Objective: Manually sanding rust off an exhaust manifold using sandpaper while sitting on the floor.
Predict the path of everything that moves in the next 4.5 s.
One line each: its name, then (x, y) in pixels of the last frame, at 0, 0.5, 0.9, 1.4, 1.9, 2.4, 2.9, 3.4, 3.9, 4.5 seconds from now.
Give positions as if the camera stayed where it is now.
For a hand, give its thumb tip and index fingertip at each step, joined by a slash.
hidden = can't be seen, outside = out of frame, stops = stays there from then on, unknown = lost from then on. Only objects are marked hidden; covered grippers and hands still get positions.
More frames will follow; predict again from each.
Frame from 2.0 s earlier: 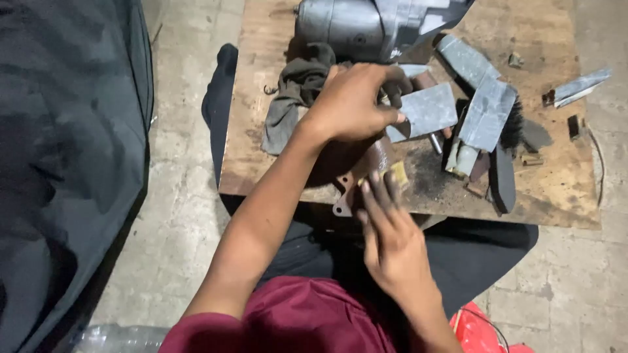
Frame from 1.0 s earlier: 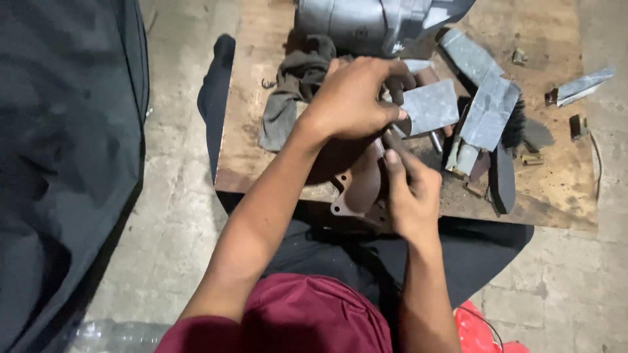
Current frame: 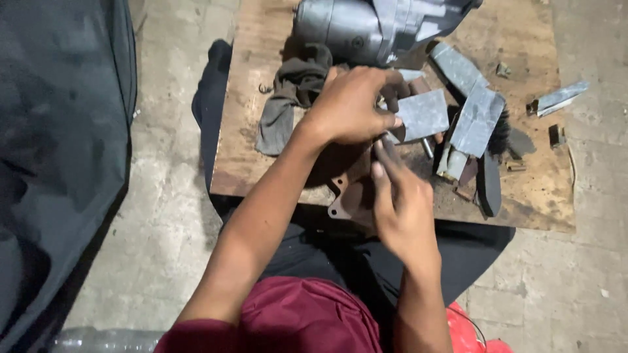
yellow sandpaper piece: (374, 156) (373, 163) (371, 161) (382, 178) (378, 172) (380, 163) (375, 156) (371, 151) (371, 160) (371, 171)
left hand: (390, 124)/(398, 85) (391, 125)/(399, 82) (395, 122)/(400, 98) (394, 124)/(403, 82) (393, 123)/(400, 89) (391, 118)/(400, 84) (384, 116)/(395, 76) (393, 121)/(396, 98) (394, 125)/(399, 95) (393, 121)/(394, 73)
right hand: (377, 171)/(377, 148) (371, 199)/(371, 165) (380, 187)/(372, 166) (386, 182)/(400, 172) (380, 176)/(390, 163) (376, 176)/(389, 157) (370, 168)/(385, 149) (364, 160)/(376, 150) (352, 167)/(360, 151) (347, 203)/(355, 170)

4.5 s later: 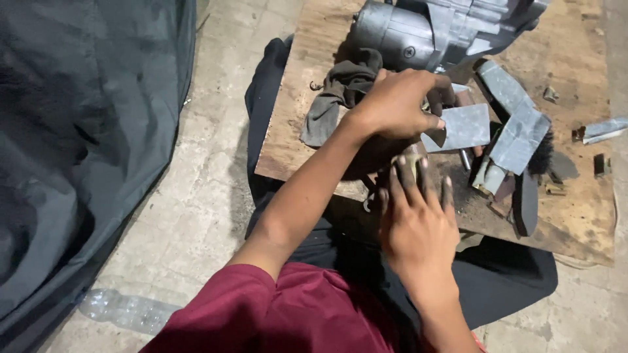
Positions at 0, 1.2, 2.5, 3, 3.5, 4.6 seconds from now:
yellow sandpaper piece: (413, 169) (399, 163) (410, 194) (412, 192) (420, 205) (415, 212)
rusty exhaust manifold: (388, 155) (383, 160) (393, 165) (394, 164) (401, 167) (399, 167)
left hand: (436, 127)/(442, 82) (436, 125)/(448, 84) (441, 130)/(450, 103) (438, 132)/(447, 107) stops
right hand: (386, 197)/(397, 166) (405, 163)/(409, 154) (410, 210)/(414, 187) (416, 218)/(420, 190) (419, 224)/(431, 201) (384, 226)/(437, 190)

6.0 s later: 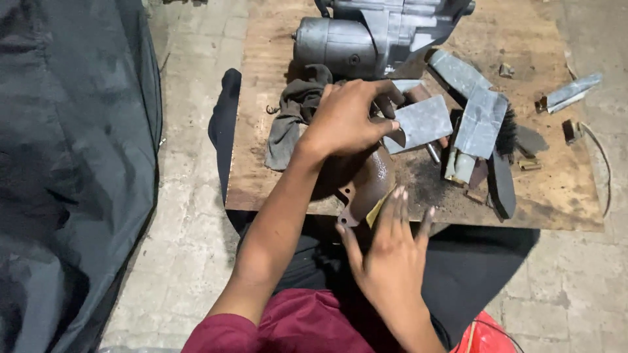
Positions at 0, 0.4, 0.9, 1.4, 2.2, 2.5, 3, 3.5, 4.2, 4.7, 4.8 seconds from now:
yellow sandpaper piece: (377, 212) (382, 211) (380, 205) (380, 180) (381, 198) (382, 172) (377, 186) (383, 183) (386, 183) (381, 169) (379, 170)
left hand: (390, 128)/(392, 102) (390, 127)/(397, 103) (390, 129)/(389, 89) (389, 131)/(391, 98) (399, 126)/(401, 89) (394, 137)/(396, 109) (393, 142)/(394, 109) (397, 140)/(395, 105) (400, 141)/(395, 102) (402, 144)/(393, 100) (403, 141)/(389, 97)
right hand: (341, 229)/(397, 195) (332, 235)/(397, 201) (333, 225)/(401, 187) (342, 216)/(399, 164) (327, 234)/(399, 194) (343, 197)/(401, 161) (343, 218)/(395, 179) (351, 219)/(398, 177) (345, 215)/(398, 179) (345, 201)/(393, 163) (346, 201)/(393, 164)

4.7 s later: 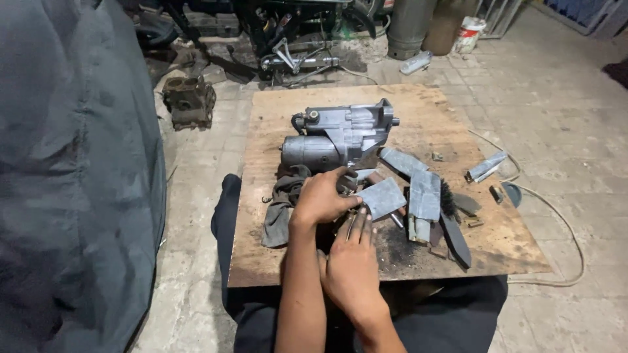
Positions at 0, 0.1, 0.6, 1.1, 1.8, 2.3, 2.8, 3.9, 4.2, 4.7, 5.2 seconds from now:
yellow sandpaper piece: (343, 224) (342, 225) (337, 230) (339, 233) (335, 233) (340, 230) (341, 238) (350, 249) (356, 241) (378, 189) (347, 195)
rusty exhaust manifold: (327, 233) (326, 235) (327, 230) (330, 232) (326, 234) (329, 234) (330, 230) (329, 233) (335, 236) stops
right hand: (319, 254)/(352, 218) (320, 254)/(352, 218) (318, 252)/(349, 220) (322, 256)/(351, 222) (317, 256)/(347, 220) (324, 257)/(352, 221) (323, 269)/(352, 231) (332, 272)/(363, 241) (356, 260)/(361, 235) (362, 203)/(365, 176) (350, 203)/(348, 192)

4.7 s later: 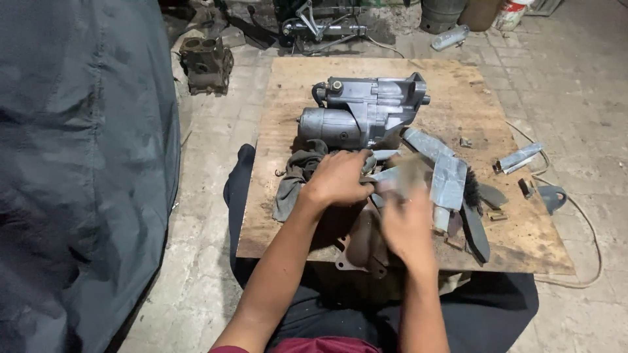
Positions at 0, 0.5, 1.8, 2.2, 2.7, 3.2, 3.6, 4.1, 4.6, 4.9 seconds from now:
yellow sandpaper piece: (406, 175) (371, 179) (398, 205) (416, 212) (368, 233) (368, 235) (370, 230) (363, 232) (383, 257) (329, 334)
left hand: (367, 187)/(366, 157) (370, 188)/(368, 155) (374, 185)/(383, 157) (366, 183)/(376, 153) (366, 182)/(377, 153) (365, 182)/(376, 154) stops
right hand: (388, 189)/(393, 160) (375, 187)/(373, 176) (403, 218)/(390, 200) (416, 227)/(408, 197) (352, 275)/(377, 226) (352, 279)/(370, 235) (351, 271)/(371, 227) (316, 300)/(363, 227) (383, 269)/(385, 245) (324, 343)/(317, 347)

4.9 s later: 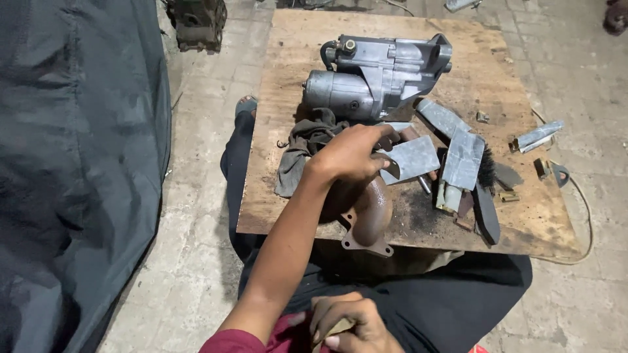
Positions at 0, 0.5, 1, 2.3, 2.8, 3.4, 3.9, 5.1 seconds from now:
yellow sandpaper piece: (336, 329) (316, 323) (320, 317) (383, 226) (383, 227) (374, 219) (371, 218) (379, 198)
rusty exhaust manifold: (363, 198) (363, 197) (363, 197) (362, 201) (359, 200) (351, 198) (348, 198) (346, 197)
left hand: (379, 167)/(386, 134) (378, 165)/(386, 135) (379, 165)/(387, 134) (377, 165)/(386, 134) (377, 156)/(388, 139) (366, 164)/(380, 156) (365, 163)/(378, 153) (370, 162)/(381, 153)
right hand: (330, 338)/(323, 342) (320, 334)/(310, 333) (330, 317)/(318, 314) (384, 257)/(383, 230) (382, 255)/(386, 232) (371, 244)/(378, 224) (367, 236)/(377, 223) (367, 210)/(379, 193)

